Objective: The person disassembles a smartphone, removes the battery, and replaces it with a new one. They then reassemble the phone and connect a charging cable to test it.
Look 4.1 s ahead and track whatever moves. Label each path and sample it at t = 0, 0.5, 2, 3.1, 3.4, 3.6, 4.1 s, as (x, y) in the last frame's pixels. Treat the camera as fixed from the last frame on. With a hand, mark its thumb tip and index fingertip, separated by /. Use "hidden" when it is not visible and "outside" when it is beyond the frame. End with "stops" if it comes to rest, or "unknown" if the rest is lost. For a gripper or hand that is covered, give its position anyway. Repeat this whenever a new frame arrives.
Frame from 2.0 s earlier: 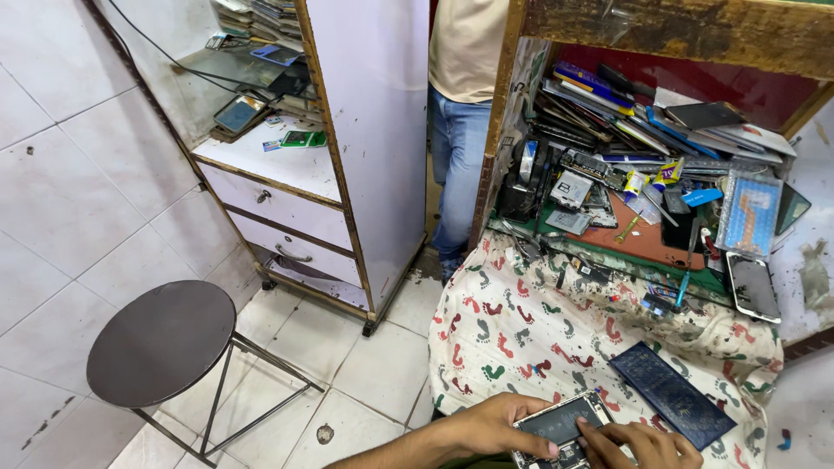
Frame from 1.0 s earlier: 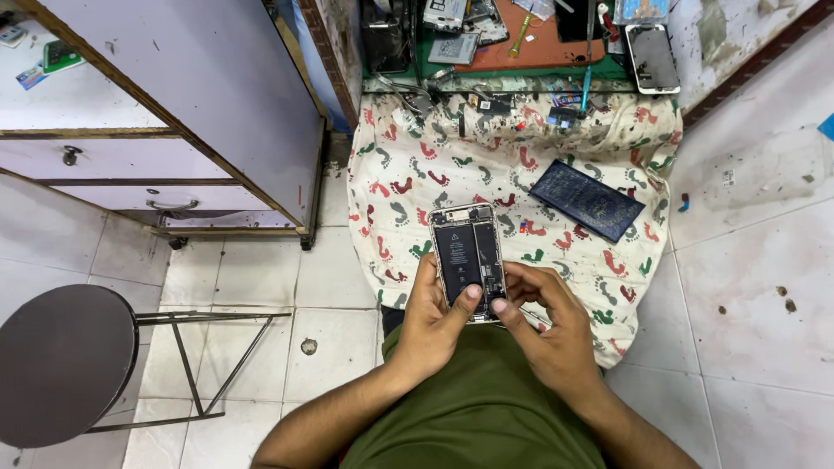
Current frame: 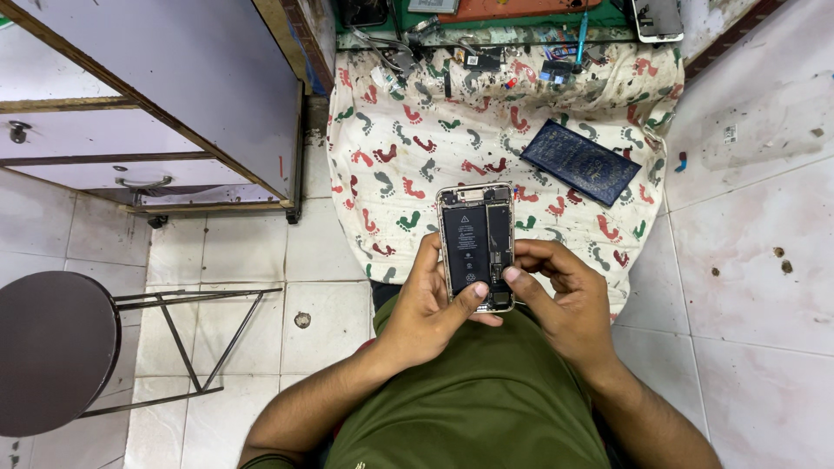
opened smartphone body with black battery: (478, 249) (485, 257) (502, 287) (467, 250) (460, 252) (467, 257) (414, 230)
left hand: (482, 286)/(469, 237) (484, 295)/(474, 242) (488, 325)/(482, 277) (459, 265)/(462, 233) (456, 264)/(459, 233) (462, 273)/(462, 247) (422, 233)/(424, 216)
right hand: (512, 276)/(512, 248) (511, 280)/(516, 254) (516, 306)/(532, 282) (486, 292)/(497, 253) (476, 302)/(486, 257) (474, 311)/(485, 266) (549, 68)/(546, 47)

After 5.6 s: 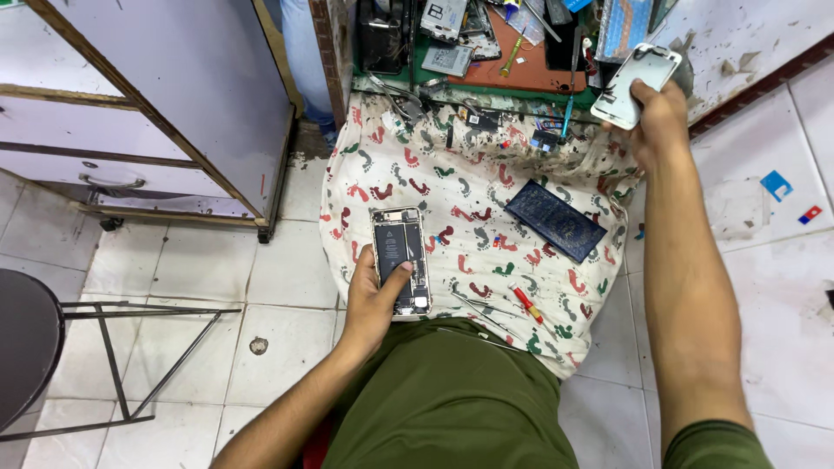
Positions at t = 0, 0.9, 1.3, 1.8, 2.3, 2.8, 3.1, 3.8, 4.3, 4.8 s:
opened smartphone body with black battery: (400, 262) (435, 283) (435, 285) (436, 294) (437, 305) (434, 315) (435, 320) (435, 322) (437, 320) (435, 309)
white-framed phone screen assembly: (636, 86) (517, 292) (515, 304) (522, 321) (522, 328) (521, 342) (519, 347) (517, 351) (513, 347) (517, 334)
left hand: (412, 257)/(405, 241) (455, 324)/(427, 275) (457, 331)/(426, 277) (459, 342)/(423, 293) (451, 338)/(422, 303) (450, 343)/(414, 308) (451, 346)/(416, 310) (452, 346)/(417, 313) (450, 342)/(418, 311) (455, 346)/(424, 303)
right hand: (620, 56)/(615, 46) (485, 325)/(520, 275) (488, 332)/(518, 291) (491, 347)/(529, 308) (488, 355)/(526, 320) (482, 368)/(526, 334) (480, 374)/(528, 344) (479, 375)/(526, 346) (477, 371)/(525, 339) (478, 357)/(529, 325)

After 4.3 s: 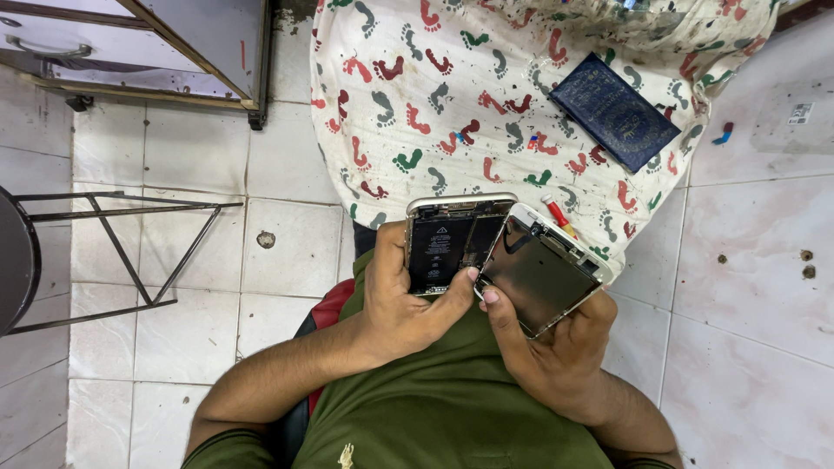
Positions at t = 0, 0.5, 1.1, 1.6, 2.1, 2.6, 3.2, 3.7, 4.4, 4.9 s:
opened smartphone body with black battery: (455, 245) (452, 231) (449, 239) (456, 203) (454, 186) (465, 166) (460, 162) (497, 148) (503, 133) outside
white-framed phone screen assembly: (540, 272) (548, 260) (543, 269) (509, 214) (477, 182) (467, 164) (460, 159) (497, 147) (503, 132) outside
left hand: (469, 270)/(432, 234) (474, 275)/(440, 225) (467, 265)/(432, 228) (470, 245)/(447, 200) (454, 218)/(450, 170) (457, 177)/(454, 146) (440, 172)/(441, 134) outside outside outside
right hand: (497, 300)/(559, 273) (500, 286)/(568, 258) (497, 294)/(563, 272) (491, 246)/(528, 195) (465, 224)/(481, 148) (457, 211)/(472, 129) (463, 169)/(452, 151) (500, 162)/(493, 137) (497, 144)/(502, 103) outside

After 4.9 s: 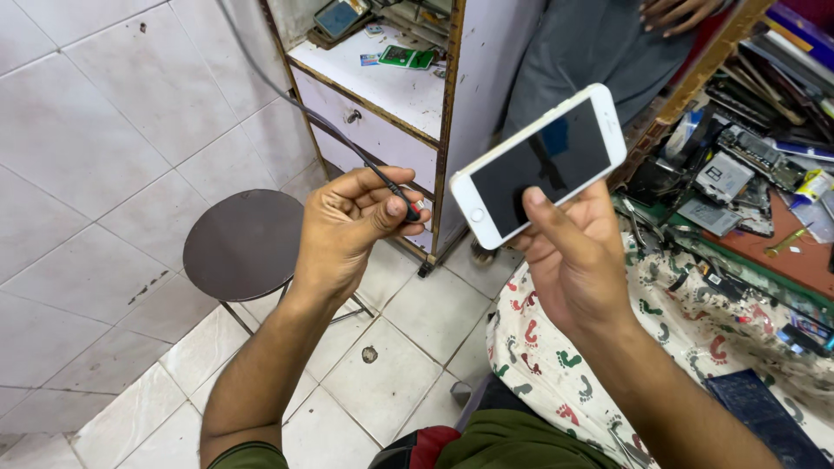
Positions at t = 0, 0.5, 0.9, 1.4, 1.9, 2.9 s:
opened smartphone body with black battery: (537, 167) (507, 157) (506, 161) (513, 166) (532, 183) (456, 239)
white-framed phone screen assembly: (540, 167) (509, 157) (506, 160) (513, 165) (533, 182) (456, 236)
dark gray charging cable: (310, 113) (322, 120) (336, 112) (344, 114) (373, 122) (351, 143)
left hand: (397, 201)/(406, 178) (408, 200)/(418, 178) (415, 203)/(414, 171) (421, 203)/(418, 175) (434, 213)/(432, 183) (379, 234)/(436, 197)
right hand: (535, 198)/(552, 149) (505, 179)/(519, 133) (502, 181)/(526, 130) (501, 191)/(587, 113) (507, 210)/(619, 127) (504, 274)/(533, 231)

